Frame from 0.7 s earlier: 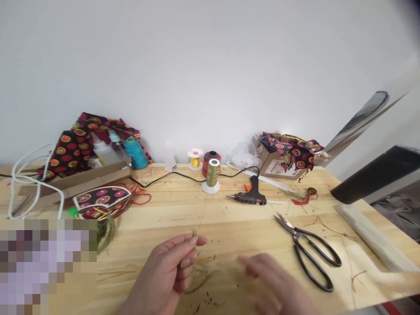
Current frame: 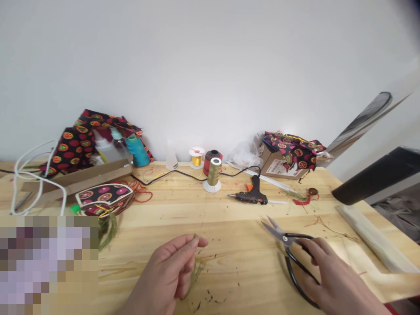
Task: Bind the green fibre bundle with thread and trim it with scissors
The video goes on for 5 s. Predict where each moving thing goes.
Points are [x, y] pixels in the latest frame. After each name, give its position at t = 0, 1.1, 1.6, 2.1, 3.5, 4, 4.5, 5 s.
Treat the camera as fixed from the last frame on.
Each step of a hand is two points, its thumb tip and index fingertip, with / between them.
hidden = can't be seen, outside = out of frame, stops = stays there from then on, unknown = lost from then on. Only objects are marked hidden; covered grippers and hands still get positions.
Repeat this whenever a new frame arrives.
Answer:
black-handled scissors: [294, 251] [232, 267] [234, 270] hidden [308, 249] stops
green fibre bundle: [195, 266] [196, 261] [196, 266] [184, 275] [199, 271] [200, 278] [203, 288] [208, 290]
left hand: [198, 235]/[205, 245] [206, 245]/[209, 260] [197, 237]/[199, 251] [183, 227]/[191, 231] [186, 243]/[208, 232] [187, 250]/[214, 240] [192, 257]/[214, 245] [205, 265]/[220, 251]
right hand: [301, 264]/[292, 242] [237, 295]/[235, 292] [243, 298]/[245, 301] unknown

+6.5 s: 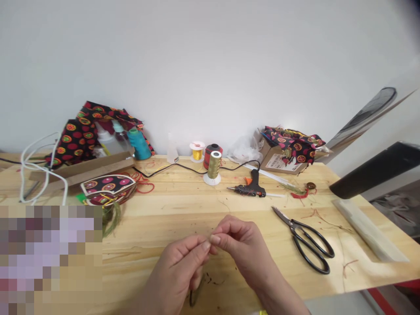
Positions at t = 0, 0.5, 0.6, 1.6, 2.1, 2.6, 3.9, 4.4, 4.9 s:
green fibre bundle: [199, 277] [204, 271] [204, 271] [190, 253] [186, 242] [183, 231] [186, 249] [180, 234] [201, 238]
thin green thread: hidden hidden hidden [224, 202] [214, 142] outside [216, 235] [216, 227] [233, 202]
left hand: [210, 240]/[215, 255] [214, 242]/[218, 255] [214, 243]/[218, 259] [201, 230]/[200, 241] unknown
right hand: [210, 238]/[213, 243] [218, 238]/[221, 250] [217, 239]/[221, 250] [232, 215]/[230, 226] [216, 124]/[217, 138] unknown

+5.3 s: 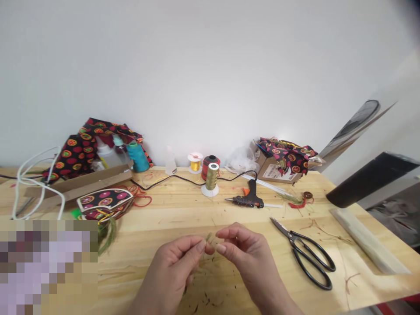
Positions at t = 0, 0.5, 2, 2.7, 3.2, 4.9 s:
green fibre bundle: [205, 245] [205, 248] [211, 254] [216, 239] [209, 253] [198, 261]
thin green thread: [216, 234] [213, 242] [214, 246] hidden hidden hidden
left hand: [207, 239]/[212, 253] [209, 241]/[214, 256] [214, 251]/[214, 279] [195, 244]/[204, 236] [219, 258]/[226, 267] [207, 243]/[207, 254]
right hand: [215, 245]/[216, 238] [211, 252]/[213, 257] [215, 250]/[219, 254] [235, 218]/[240, 225] [221, 239]/[219, 247] unknown

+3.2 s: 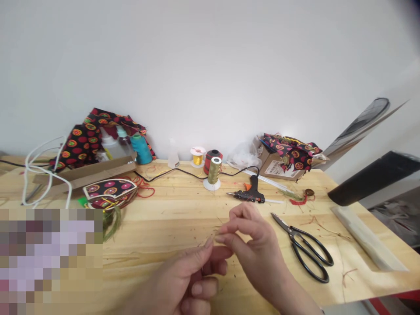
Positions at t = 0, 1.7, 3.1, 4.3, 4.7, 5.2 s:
black-handled scissors: [301, 243] [301, 243] [296, 239] [239, 260] [237, 257] [240, 256]
green fibre bundle: [211, 242] [200, 250] [193, 263] [193, 262] [193, 262] [189, 261]
left hand: [221, 246]/[228, 256] [209, 233]/[209, 243] [203, 237]/[202, 254] [202, 238]/[198, 261] [204, 241]/[203, 259] [199, 235]/[195, 256]

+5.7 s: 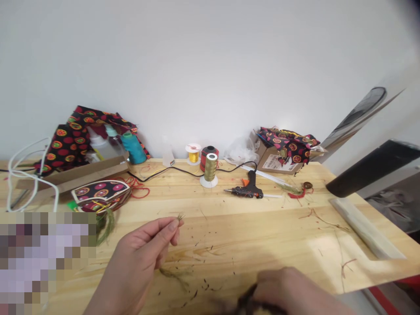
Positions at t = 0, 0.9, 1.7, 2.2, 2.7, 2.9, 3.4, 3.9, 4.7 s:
black-handled scissors: [260, 249] [297, 233] stops
green fibre bundle: [165, 259] [171, 262] [179, 235] [169, 236] [174, 246] [184, 252] [184, 257] [193, 254] [200, 250]
thin green thread: hidden [201, 214] [184, 210] [217, 145] [216, 201] [216, 232] [207, 233] [205, 226] [207, 230]
left hand: [180, 223]/[179, 237] [183, 230]/[186, 246] [183, 227]/[190, 232] [177, 202]/[183, 204] [182, 216]/[188, 217] [194, 223]/[200, 226] [195, 224]/[204, 229] [205, 230]/[210, 240] [211, 233]/[212, 259]

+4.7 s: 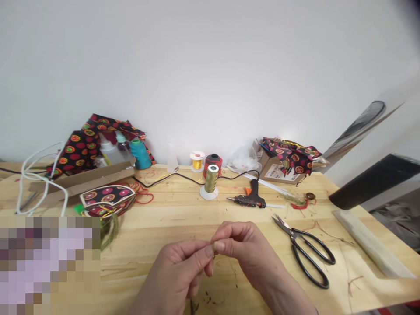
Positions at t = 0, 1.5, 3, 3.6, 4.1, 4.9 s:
green fibre bundle: [206, 259] [204, 238] [219, 244] [225, 262] [224, 258] [199, 274]
thin green thread: [213, 238] hidden hidden [223, 231] [224, 232] [227, 243]
left hand: [217, 242]/[217, 268] [202, 229]/[201, 209] [169, 213]/[168, 203] [226, 267]/[241, 250] [209, 271]/[224, 270] [209, 246]/[210, 252]
right hand: [214, 246]/[216, 245] [205, 234]/[191, 243] [234, 246]/[232, 263] [231, 262]/[221, 285] [239, 249]/[231, 258] [316, 257]/[309, 239]

